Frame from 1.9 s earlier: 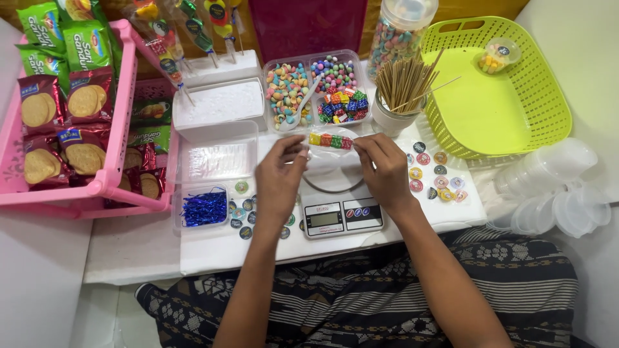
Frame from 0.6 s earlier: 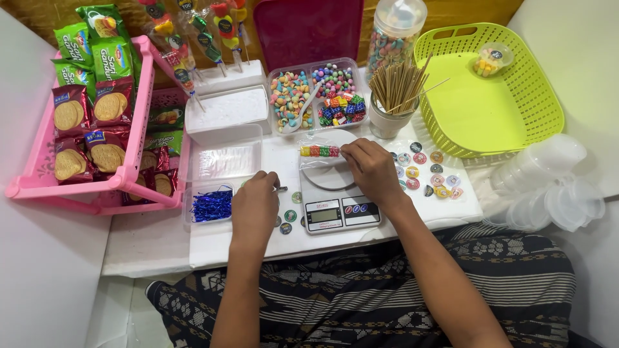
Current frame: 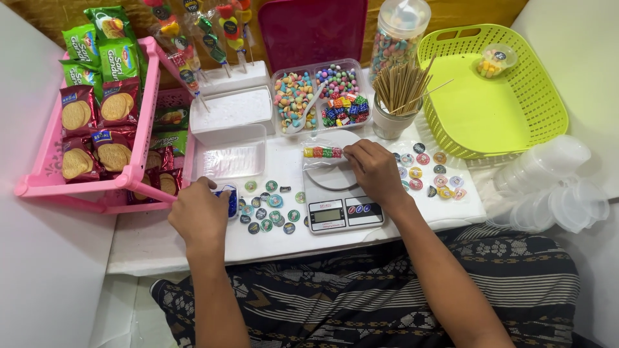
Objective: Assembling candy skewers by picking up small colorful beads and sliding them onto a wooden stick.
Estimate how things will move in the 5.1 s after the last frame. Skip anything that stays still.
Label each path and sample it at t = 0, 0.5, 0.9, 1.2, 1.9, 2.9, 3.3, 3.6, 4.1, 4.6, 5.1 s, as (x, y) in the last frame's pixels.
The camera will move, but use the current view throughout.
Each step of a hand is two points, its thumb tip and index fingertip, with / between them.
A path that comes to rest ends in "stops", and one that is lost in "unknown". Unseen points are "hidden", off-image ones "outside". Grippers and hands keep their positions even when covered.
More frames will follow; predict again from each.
bead skewer in clear plastic wrapper: (325, 153) (326, 152) (326, 151) (328, 148) (313, 168) (306, 181) (307, 180) (307, 178) (307, 175) (310, 169) (318, 157)
blue metallic twist tie: hidden hidden (215, 184) (218, 182) hidden (326, 175) (328, 175) (328, 174) (328, 173) (331, 169) (336, 164)
left hand: (223, 197)/(212, 191) (215, 199)/(215, 194) (206, 198)/(205, 195) (208, 197)/(208, 194) (313, 176)/(312, 168) (323, 183)/(326, 165) (325, 181)/(326, 166) (324, 177)/(325, 167) (325, 175)/(325, 169) (330, 175)/(325, 172) (336, 180)/(330, 177)
right hand: (346, 152)/(343, 151) (346, 151)/(344, 151) (348, 151)/(344, 150) (348, 149)/(344, 149) (333, 162)/(328, 166) (328, 171)/(325, 175) (328, 171)/(325, 173) (329, 168)/(324, 171) (331, 166)/(328, 172) (337, 163)/(331, 167) (344, 153)/(338, 159)

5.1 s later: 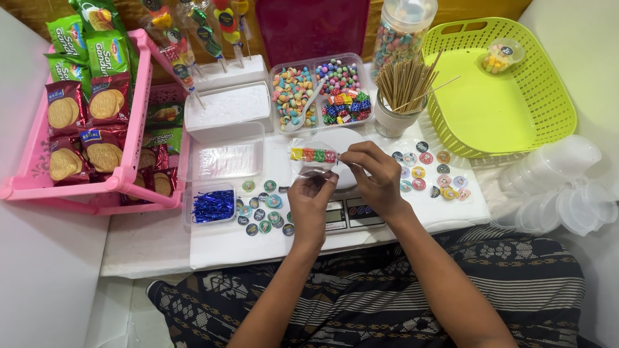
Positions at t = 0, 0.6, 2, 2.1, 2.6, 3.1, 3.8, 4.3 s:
bead skewer in clear plastic wrapper: (316, 156) (313, 158) (289, 222) (288, 229) (305, 170) (315, 156) (309, 156) (300, 196)
blue metallic twist tie: (336, 163) (332, 163) (306, 205) (306, 208) (332, 172) (338, 163) (331, 167) (309, 189)
left hand: (336, 180)/(330, 176) (326, 173)/(320, 175) (305, 200)/(302, 201) (306, 204)/(303, 205) (330, 182)/(329, 176) (331, 177)/(337, 172) (329, 175)/(331, 182) (307, 178)/(306, 181)
right hand: (345, 152)/(337, 158) (336, 156)/(331, 161) (309, 197)/(308, 212) (310, 199)/(306, 217) (338, 166)/(326, 176) (346, 156)/(337, 164) (339, 158)/(328, 165) (309, 191)/(309, 203)

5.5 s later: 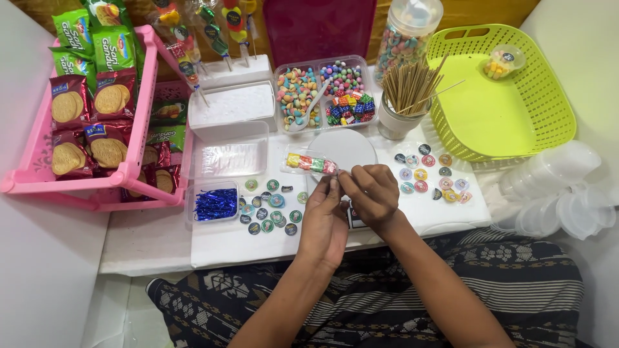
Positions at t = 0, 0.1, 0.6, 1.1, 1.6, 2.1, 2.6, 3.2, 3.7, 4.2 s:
bead skewer in clear plastic wrapper: (314, 164) (313, 165) (309, 172) (323, 156) (318, 159) (304, 159) (337, 167) (334, 171) (334, 173) (339, 178)
blue metallic twist tie: (337, 173) (336, 173) (333, 179) (344, 170) (343, 173) (329, 173) hidden hidden (322, 197) (330, 203)
left hand: (337, 178)/(343, 172) (334, 178)/(340, 170) (327, 184)/(332, 180) (335, 183)/(329, 172) (343, 176)/(342, 163) (323, 171)/(332, 171) (339, 182)/(339, 182) (327, 163)/(333, 156) (326, 165)/(333, 151) (330, 168)/(339, 156)
right hand: (342, 169)/(333, 173) (339, 172)/(333, 173) (334, 182)/(331, 181) (355, 167)/(341, 169) (351, 169)/(346, 172) (325, 199)/(335, 179) (340, 159)/(346, 171) (348, 160)/(342, 168) (348, 160)/(346, 155) (351, 158)/(347, 159)

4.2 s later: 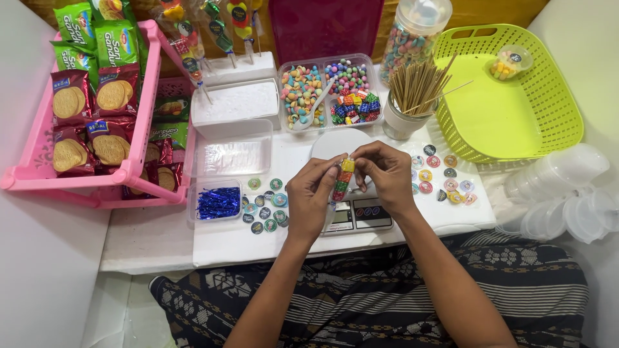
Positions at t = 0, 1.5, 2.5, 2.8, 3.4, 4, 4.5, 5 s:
bead skewer in clear plastic wrapper: (343, 178) (338, 187) (312, 169) (315, 170) (315, 170) (317, 158) (316, 155) (314, 155)
blue metallic twist tie: (334, 203) hidden (325, 188) (327, 187) (328, 188) (328, 179) (328, 175) (325, 175)
left hand: (335, 168)/(343, 156) (352, 180)/(349, 179) (311, 156)/(308, 155) (313, 157)/(309, 156) (315, 157)/(312, 156) (321, 157)/(316, 147) (304, 174)/(300, 166) (285, 190)/(289, 181)
right hand: (355, 158)/(352, 158) (345, 168)/(349, 165) (347, 216)/(345, 218) (348, 214)/(346, 214) (347, 211)/(346, 211) (345, 207)/(344, 208) stops

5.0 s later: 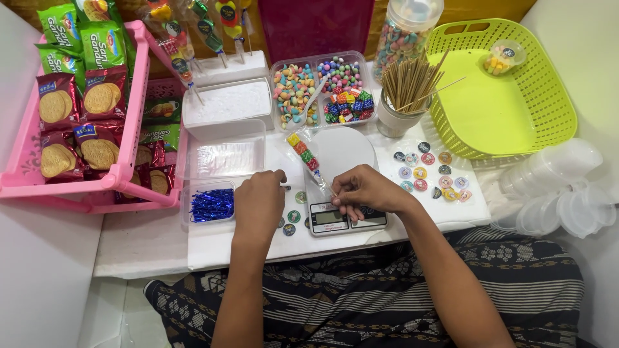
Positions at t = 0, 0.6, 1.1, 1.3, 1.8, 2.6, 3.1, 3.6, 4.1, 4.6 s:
round black sticker: (286, 188) (286, 188) (286, 188) (286, 188) (286, 188) (287, 177) (279, 169) (296, 160) stops
left hand: (277, 189)/(280, 181) (277, 190)/(280, 185) (278, 190)/(280, 186) (278, 188)/(280, 181) (275, 189)/(281, 179) (280, 180)/(282, 175) (273, 171)/(277, 168) (291, 167)/(301, 164) (299, 164)/(308, 162) (299, 161)/(308, 159)

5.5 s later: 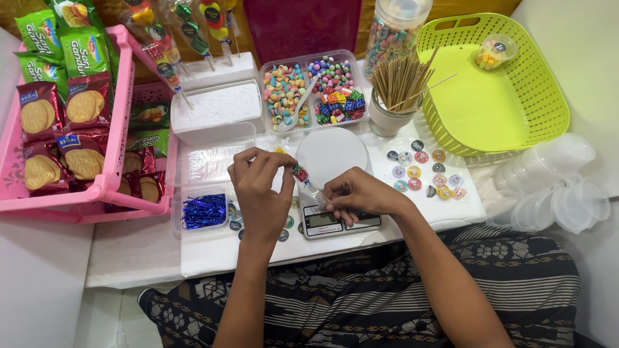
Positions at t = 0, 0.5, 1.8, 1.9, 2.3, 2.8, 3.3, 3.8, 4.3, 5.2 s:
bead skewer in clear plastic wrapper: (293, 166) (294, 167) (296, 165) (295, 165) (295, 165) (295, 169) (294, 167) (294, 168) (290, 176) (298, 155)
round black sticker: (292, 167) (292, 167) hidden hidden (295, 164) (295, 171) (295, 171) (294, 171) (288, 176) (297, 155)
left hand: (289, 164)/(298, 163) (286, 166)/(296, 170) (300, 166)/(300, 161) (299, 165)/(300, 159) (298, 163)/(301, 150) (292, 169)/(304, 165) (292, 170)/(302, 164) (288, 172)/(300, 162) (283, 180)/(292, 172) (297, 164)/(268, 145)

